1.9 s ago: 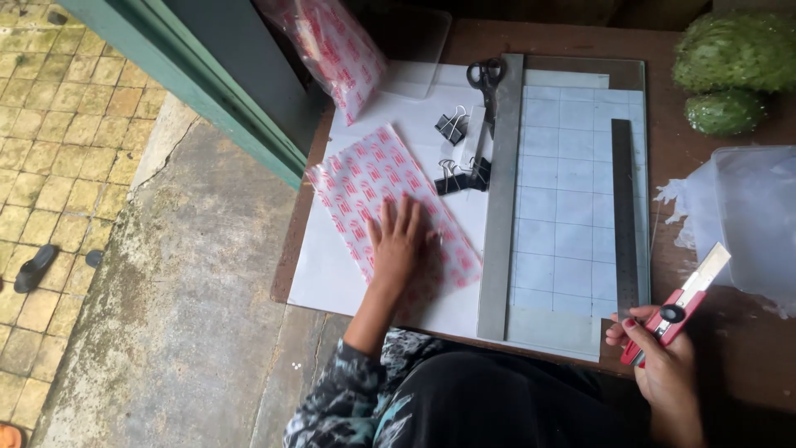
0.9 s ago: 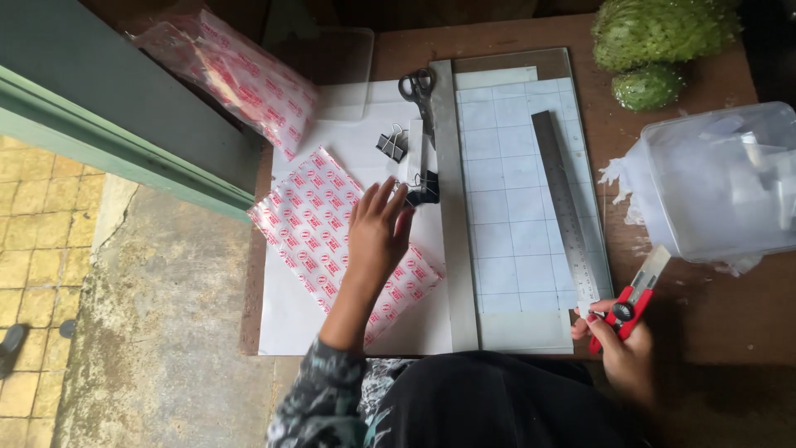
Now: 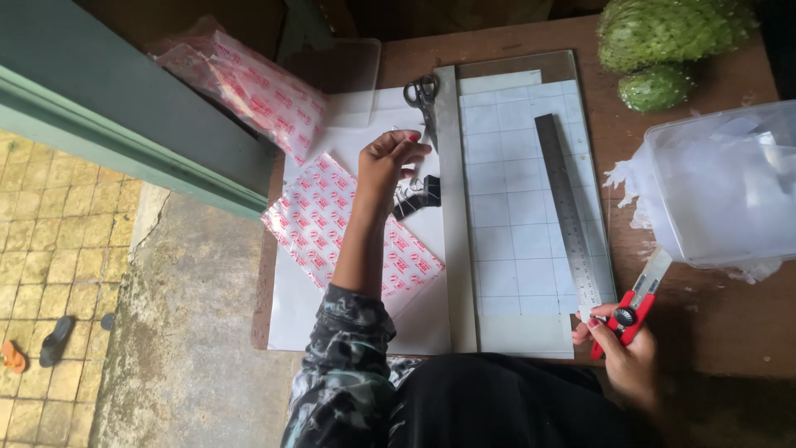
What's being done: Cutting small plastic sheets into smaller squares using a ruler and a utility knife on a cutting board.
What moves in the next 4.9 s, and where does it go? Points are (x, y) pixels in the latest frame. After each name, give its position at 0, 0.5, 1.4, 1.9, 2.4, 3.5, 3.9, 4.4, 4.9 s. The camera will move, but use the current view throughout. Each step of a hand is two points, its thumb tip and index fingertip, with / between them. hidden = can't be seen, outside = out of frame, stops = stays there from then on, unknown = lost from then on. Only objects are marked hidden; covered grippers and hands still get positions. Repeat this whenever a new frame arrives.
red utility knife: (632, 306) (639, 300) (641, 296) (634, 298) (571, 307) (606, 276) (610, 275) (711, 291) (761, 230)
steel ruler: (568, 217) (570, 214) (567, 209) (566, 213) (552, 217) stops
left hand: (416, 139)/(416, 139) (226, 40)/(221, 39) (408, 314)/(408, 273) (395, 305)/(395, 303) (409, 294)/(407, 283) (406, 301)/(405, 290) (387, 288)/(387, 288) (406, 302)/(405, 289) (406, 311)/(406, 292)
right hand: (593, 321)/(593, 314) (600, 318)/(599, 311) (601, 313)/(602, 309) (595, 314)/(597, 307) (568, 324)/(570, 315) (622, 293)/(622, 267) (630, 285)/(626, 272) (697, 281)/(719, 287) (762, 264)/(758, 262)

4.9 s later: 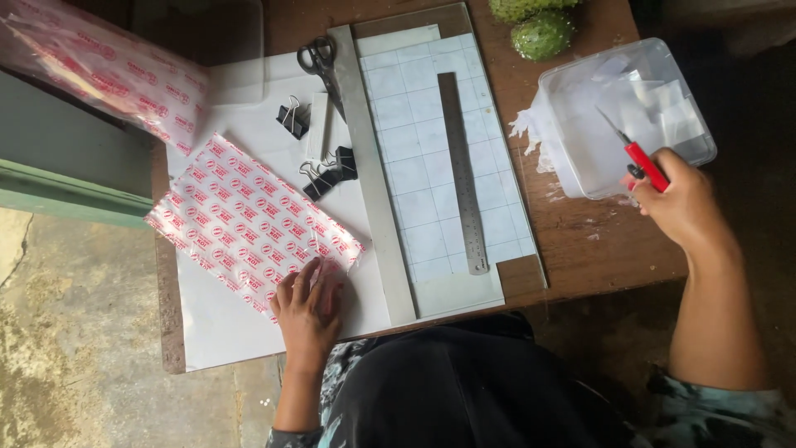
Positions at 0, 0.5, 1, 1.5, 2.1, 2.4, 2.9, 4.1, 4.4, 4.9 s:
red utility knife: (637, 154) (706, 48) (602, 194) (513, 245) (500, 264) (498, 273) (438, 241) (463, 198) (360, 193) (356, 202)
translucent plastic sheet: hidden hidden hidden hidden hidden hidden (341, 293) (313, 233) (286, 276) (235, 270)
left hand: (335, 292)/(332, 273) (338, 285)/(334, 280) (341, 283)/(328, 278) (347, 270)/(328, 270) (351, 265)/(320, 236) (352, 266)/(333, 253) (368, 292)/(360, 294) (367, 400)/(329, 278) (299, 306)/(299, 248) (279, 269)/(290, 260)
right hand: (640, 185)/(637, 184) (667, 99)/(689, 77) (572, 202)/(572, 182) (500, 259)/(497, 251) (494, 277)/(488, 273) (491, 283)/(486, 281) (423, 279)/(429, 281) (391, 247)/(415, 237) (329, 244)/(344, 238) (345, 234)/(351, 222)

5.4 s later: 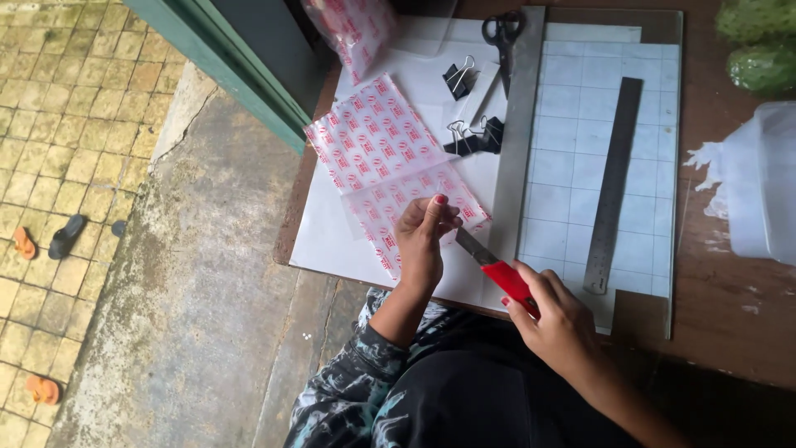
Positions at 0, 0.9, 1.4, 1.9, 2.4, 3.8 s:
red utility knife: (498, 270) (505, 262) (507, 263) (507, 264) (508, 263) (530, 223)
translucent plastic sheet: (404, 204) (414, 213) (417, 208) (423, 209) (423, 210) (426, 198)
left hand: (438, 198)/(444, 208) (447, 198)/(456, 211) (459, 199)/(466, 214) (461, 197)/(461, 210) (463, 197)/(457, 211) (472, 205)/(466, 175)
right hand: (515, 299)/(515, 263) (508, 289)/(524, 259) (504, 300)/(522, 268) (505, 301)/(524, 270) (507, 300)/(526, 269) (531, 253)/(548, 222)

